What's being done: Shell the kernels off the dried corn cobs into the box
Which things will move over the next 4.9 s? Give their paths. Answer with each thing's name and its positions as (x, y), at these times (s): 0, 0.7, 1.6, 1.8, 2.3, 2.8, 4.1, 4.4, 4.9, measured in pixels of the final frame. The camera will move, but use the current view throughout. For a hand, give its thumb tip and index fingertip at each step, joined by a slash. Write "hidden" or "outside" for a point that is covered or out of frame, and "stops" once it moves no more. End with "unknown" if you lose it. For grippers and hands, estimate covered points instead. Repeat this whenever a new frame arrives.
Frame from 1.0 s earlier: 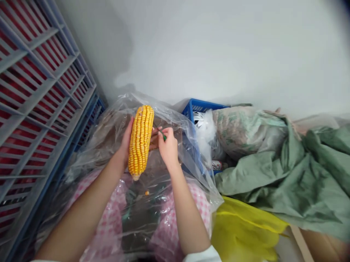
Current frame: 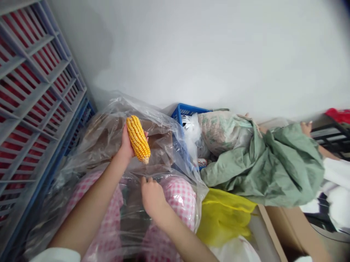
dried yellow corn cob: (138, 139) (140, 143) (142, 159) (146, 150) (149, 145) (143, 146) (147, 141) stops
small green-handled pick tool: hidden hidden (156, 151) (163, 145) (164, 142) (152, 139) (157, 136) (161, 140) (155, 134)
left hand: (125, 124)/(140, 128) (131, 122)/(147, 126) (138, 139)/(144, 140) (149, 133)/(150, 135) (155, 130)/(153, 135) (145, 125)/(145, 130) (149, 128)/(150, 130) (147, 127)/(148, 128) (147, 126)/(149, 132)
right hand: (148, 190)/(143, 183) (145, 137)/(139, 140) (159, 146)/(155, 152) (164, 142)/(160, 148) (165, 140)/(161, 144) (154, 135)/(151, 141) (157, 135)/(154, 137) (157, 135)/(155, 137) (156, 137)/(154, 145)

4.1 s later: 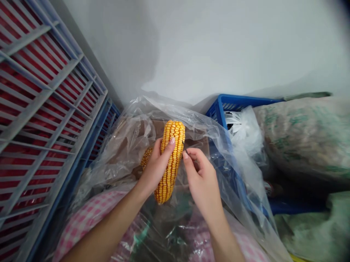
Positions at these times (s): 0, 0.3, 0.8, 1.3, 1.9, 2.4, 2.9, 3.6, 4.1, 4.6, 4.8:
dried yellow corn cob: (170, 162) (171, 160) (172, 163) (168, 167) (172, 167) (164, 176) (165, 168) (171, 172) (169, 175) (169, 178) (168, 171)
small green-handled pick tool: (186, 155) (193, 163) (183, 151) (179, 155) (183, 151) (176, 149) (180, 149) (182, 157) (182, 154) (182, 149) (184, 151)
left hand: (172, 141)/(175, 142) (169, 139)/(172, 138) (169, 138)/(174, 145) (170, 142)/(170, 150) (171, 141)/(174, 147) (166, 142)/(175, 149) (167, 143)/(170, 147) (175, 147)/(171, 155) (174, 147)/(173, 156) (172, 146)/(180, 154) (174, 146)/(173, 152)
right hand: (186, 155)/(181, 156) (187, 155)/(183, 155) (184, 158)/(182, 168) (180, 159)/(178, 168) (183, 157)/(183, 167) (176, 155)/(177, 162) (182, 157)/(184, 173) (185, 160)/(182, 172) (183, 160)/(183, 168) (183, 155)/(182, 162) (185, 154)/(182, 167)

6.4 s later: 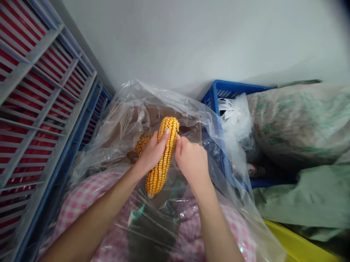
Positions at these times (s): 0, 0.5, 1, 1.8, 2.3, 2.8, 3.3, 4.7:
dried yellow corn cob: (162, 156) (159, 163) (163, 150) (168, 159) (167, 159) (167, 157) (166, 158) (164, 158)
small green-handled pick tool: (178, 134) (178, 132) (185, 129) hidden hidden (192, 138) (191, 128) (200, 132)
left hand: (169, 131)/(170, 139) (166, 130)/(176, 145) (169, 131)/(172, 129) (170, 128)/(188, 142) (169, 128)/(187, 144) (166, 124)/(189, 143) (166, 123)/(186, 134) (164, 122)/(183, 142)
right hand: (179, 140)/(179, 148) (179, 136)/(179, 144) (186, 131)/(184, 146) (181, 125)/(179, 126) (184, 124)/(179, 127) (199, 121)/(177, 125) (182, 126)/(176, 122) (183, 127)/(185, 120)

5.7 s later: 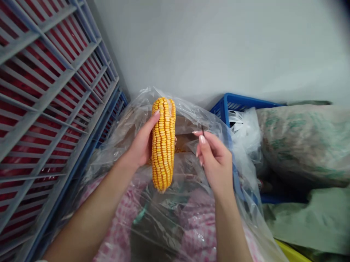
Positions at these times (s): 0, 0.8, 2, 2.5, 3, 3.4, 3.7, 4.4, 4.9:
dried yellow corn cob: (164, 144) (165, 147) (171, 153) (175, 158) (174, 155) (174, 153) (174, 154) (172, 153) (172, 156)
small green-handled pick tool: hidden (197, 156) (197, 158) (199, 153) (205, 159) (207, 162) (207, 162) (190, 157) (187, 147)
left hand: (159, 112)/(174, 122) (169, 120)/(181, 128) (185, 132)/(185, 141) (175, 128)/(187, 134) unknown

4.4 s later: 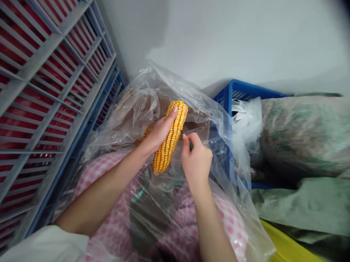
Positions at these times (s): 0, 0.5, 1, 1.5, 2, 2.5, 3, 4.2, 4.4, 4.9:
small green-handled pick tool: (189, 142) (185, 131) (180, 129) (202, 143) (199, 143) (200, 146) (190, 144) (191, 139) (189, 140) (192, 145)
left hand: (173, 110)/(182, 118) (167, 105)/(182, 113) (166, 104)/(180, 108) (167, 101)/(182, 108) (172, 101)/(186, 112) (180, 107)/(191, 117) (167, 107)/(181, 114) (164, 100)/(182, 114) (167, 99)/(184, 111) unknown
right hand: (186, 138)/(184, 145) (188, 129)/(183, 140) (183, 139)/(180, 143) (196, 136)/(192, 142) (195, 141)/(195, 152) (196, 144)/(199, 156) (189, 138)/(187, 147) (192, 140)/(193, 151) (192, 142)/(194, 153) (193, 145)/(197, 158)

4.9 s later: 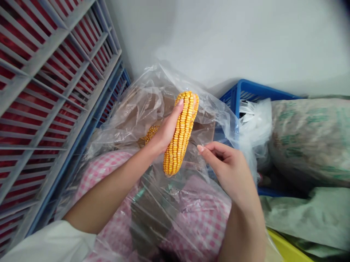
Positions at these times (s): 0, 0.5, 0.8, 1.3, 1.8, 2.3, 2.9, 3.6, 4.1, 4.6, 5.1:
dried yellow corn cob: (179, 133) (181, 133) (183, 136) (180, 135) (175, 134) (175, 131) (180, 135) (174, 128) (178, 129) (178, 130) (175, 132)
small green-handled pick tool: (198, 147) (199, 147) (201, 151) (194, 144) (186, 135) (190, 137) (195, 143) (196, 144) (200, 149) (195, 149) (187, 133)
right hand: (199, 148)/(203, 162) (201, 148)/(204, 161) (202, 152)/(207, 165) (194, 145)/(200, 158) (191, 136)/(192, 150) (193, 141)/(197, 153) (193, 139)/(193, 151) (194, 142)/(198, 155) (198, 148)/(202, 161) (193, 146)/(200, 159) (190, 134)/(190, 147)

